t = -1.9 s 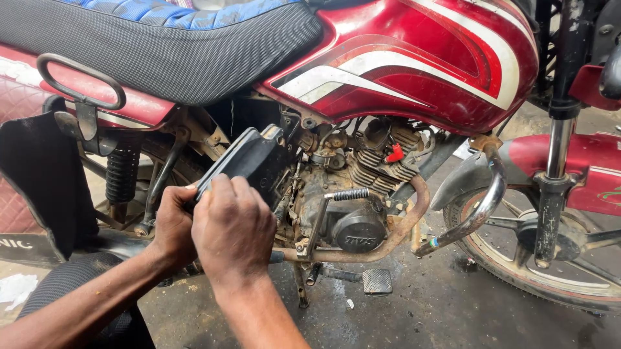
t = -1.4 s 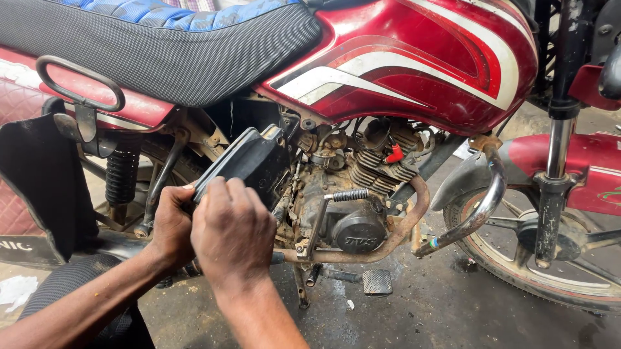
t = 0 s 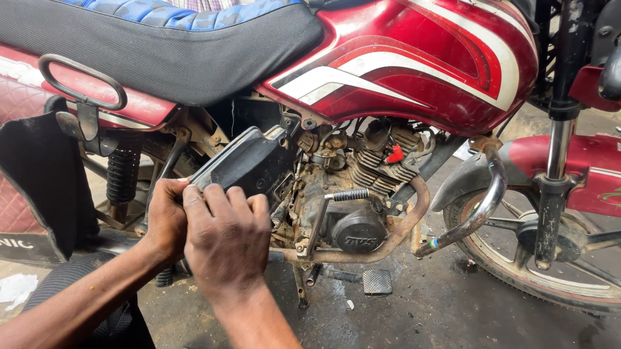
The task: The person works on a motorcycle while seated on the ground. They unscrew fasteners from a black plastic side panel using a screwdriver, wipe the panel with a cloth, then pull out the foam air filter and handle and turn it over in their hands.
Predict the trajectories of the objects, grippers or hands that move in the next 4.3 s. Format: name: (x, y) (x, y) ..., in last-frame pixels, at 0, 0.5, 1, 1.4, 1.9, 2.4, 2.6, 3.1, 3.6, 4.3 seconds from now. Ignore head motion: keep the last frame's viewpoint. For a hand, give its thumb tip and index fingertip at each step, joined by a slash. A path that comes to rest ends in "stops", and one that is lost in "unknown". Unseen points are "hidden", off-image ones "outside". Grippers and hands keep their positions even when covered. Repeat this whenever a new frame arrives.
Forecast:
black plastic side panel (air filter housing): (243, 170) (233, 186) (226, 182) (229, 182) (216, 220) (213, 222) (214, 221) (220, 225) stops
left hand: (193, 189)/(201, 193) (180, 178)/(196, 189) (183, 179)/(196, 193) (181, 178)/(198, 189) (207, 170)/(232, 189) (209, 176)/(235, 192) (213, 179)/(231, 197) (229, 196)/(239, 200) (224, 192)/(234, 194) (229, 196)/(242, 201)
right hand: (195, 204)/(191, 185) (213, 204)/(189, 192) (223, 195)/(215, 187) (212, 211)/(212, 214) (236, 193)/(242, 176) (239, 186)/(238, 169) (238, 183)/(236, 171) (240, 186)/(243, 172) (237, 193)/(243, 173) (245, 187)/(242, 175)

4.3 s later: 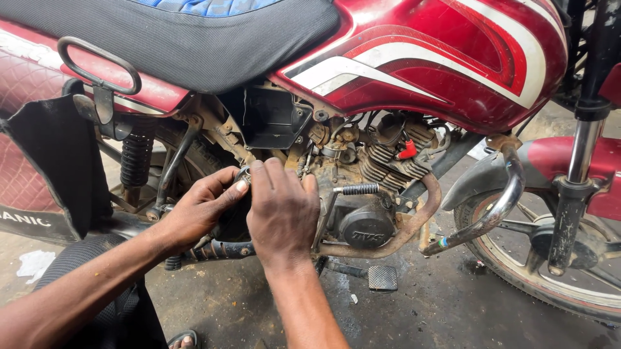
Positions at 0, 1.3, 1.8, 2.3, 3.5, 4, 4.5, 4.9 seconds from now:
black plastic side panel (air filter housing): (234, 215) (230, 208) (223, 190) (212, 200) (222, 229) (207, 247) (200, 269) (210, 276)
dark blue cloth: hidden hidden hidden hidden hidden (215, 199) (213, 213) (238, 203)
left hand: (243, 185)/(255, 191) (212, 152)/(225, 174) (185, 137)/(206, 151) (171, 137)/(194, 154) (213, 169)/(216, 203) (215, 172)/(217, 204) (215, 178)/(230, 185) (237, 188)/(237, 214)
right hand: (260, 177)/(257, 165) (255, 329)/(250, 334) unknown

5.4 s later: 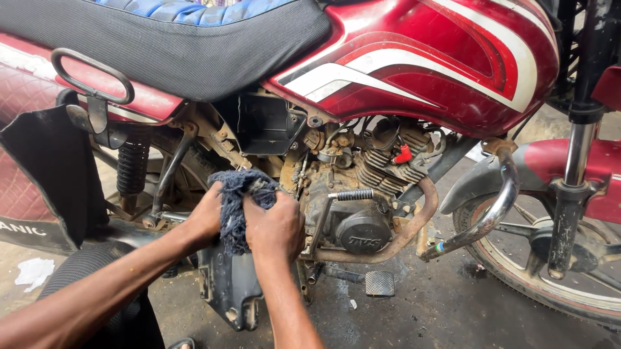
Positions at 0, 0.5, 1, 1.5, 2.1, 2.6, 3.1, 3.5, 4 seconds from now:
black plastic side panel (air filter housing): (228, 274) (219, 270) (219, 224) (201, 206) (196, 201) (200, 200) (195, 190) (244, 209) (239, 204)
dark blue cloth: (239, 202) (241, 230) (329, 180) (302, 204) (233, 242) (250, 226) (263, 239) (282, 231) (301, 198)
left hand: (248, 195)/(257, 196) (239, 180)/(240, 208) (197, 154)/(215, 178) (163, 150)/(198, 167) (145, 146)/(175, 167) (128, 145)/(162, 161) (125, 152)/(162, 151) (186, 160)/(185, 157) (241, 215)/(242, 201)
right hand: (240, 193)/(261, 200) (243, 224)/(255, 205) (343, 169)/(334, 177) (305, 199)/(313, 173) (239, 231)/(238, 230) (267, 217)/(256, 214) (266, 206)/(277, 190) (264, 207)/(280, 179) (282, 175)/(302, 173)

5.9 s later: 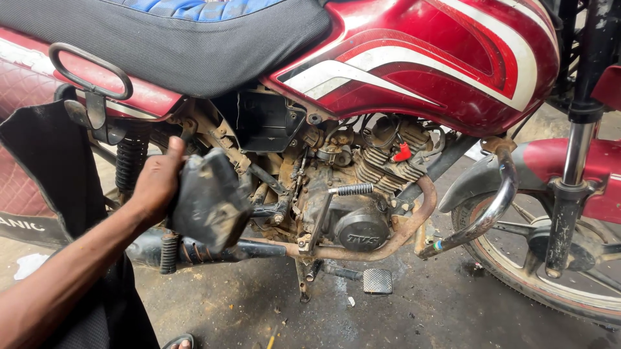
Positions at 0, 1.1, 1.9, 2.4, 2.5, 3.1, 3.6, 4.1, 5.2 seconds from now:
black plastic side panel (air filter housing): (211, 201) (205, 320) (172, 286) (194, 302) (194, 302) (201, 321) (194, 312) (186, 249) (214, 253)
green-handled screwdriver with yellow shaft: (272, 342) (287, 127) (265, 207) (259, 218) (259, 209) (278, 216) (260, 192) (295, 173) (294, 147)
left hand: (179, 158)/(188, 183) (239, 260)/(242, 264) (209, 249)/(225, 223) (229, 259)/(235, 236) (232, 252)/(239, 236) (248, 268)/(254, 276) (236, 243)/(244, 257) (186, 186)/(188, 213) (229, 222)/(240, 193)
right hand: (242, 339)/(241, 345) (292, 144)/(280, 148) (267, 213)/(263, 207) (261, 215)/(257, 214) (259, 194)/(261, 176) (346, 128)/(314, 152) (313, 162)/(312, 126) (370, 174)/(375, 173) (231, 185)/(238, 179)

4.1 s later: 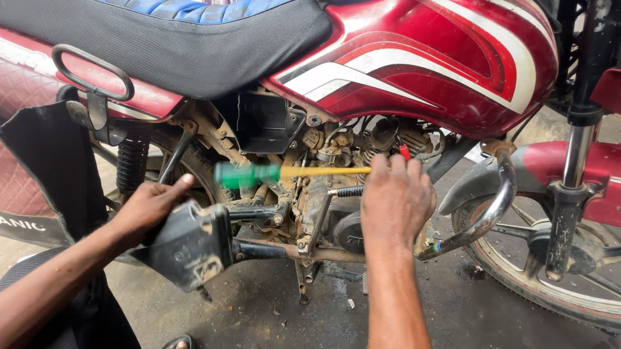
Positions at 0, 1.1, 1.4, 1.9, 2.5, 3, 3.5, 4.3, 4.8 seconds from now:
black plastic side panel (air filter housing): (188, 246) (216, 250) (215, 244) (210, 241) (207, 247) (211, 243) (212, 238) (209, 221) (204, 233)
green-handled screwdriver with yellow shaft: (296, 172) (295, 145) (330, 157) (328, 175) (283, 200) (294, 196) (313, 168) (333, 159) (326, 186)
left hand: (189, 184)/(190, 211) (231, 220)/(241, 191) (234, 218)/(244, 191) (228, 206)/(230, 184) (226, 207)/(223, 183) (226, 204)/(222, 180) (228, 205)/(223, 181) (227, 200)/(216, 171) (229, 211)/(228, 186)
right hand: (371, 172)/(377, 172) (232, 182)/(239, 177) (240, 181)/(243, 182) (234, 177)/(238, 180) (216, 184)/(225, 195) (221, 179)/(228, 194) (224, 176)/(230, 190) (229, 174)/(237, 188) (228, 176)/(233, 181)

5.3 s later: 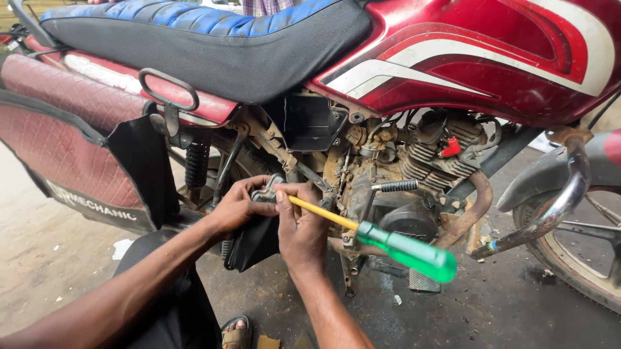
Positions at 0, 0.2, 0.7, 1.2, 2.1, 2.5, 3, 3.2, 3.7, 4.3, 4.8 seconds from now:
black plastic side panel (air filter housing): (254, 233) (253, 232) (255, 233) (256, 226) (261, 222) (258, 226) (254, 229) (252, 228) (248, 227) (251, 226) (244, 229)
green-handled screwdriver with yellow shaft: (359, 229) (369, 224) (379, 232) (373, 226) (372, 231) (355, 249) (298, 297) (327, 271) (311, 297) (343, 271) (305, 302)
left hand: (278, 211)/(282, 185) (278, 207)/(282, 183) (275, 205)/(280, 182) (277, 198)/(274, 180) (279, 192)/(277, 178) (276, 187)/(276, 177) (275, 190)/(277, 177) (277, 189)/(276, 178) (276, 189)/(271, 179) (273, 193)/(270, 179) (275, 194)/(270, 182)
right hand: (280, 194)/(277, 189) (279, 194)/(276, 191) (283, 192)/(279, 189) (275, 189)/(279, 187) (274, 193)/(274, 189) (269, 194)/(272, 185) (260, 200)/(262, 190) (264, 200)/(265, 193) (253, 208)/(255, 204) (261, 200)/(261, 196) (252, 213)/(252, 209)

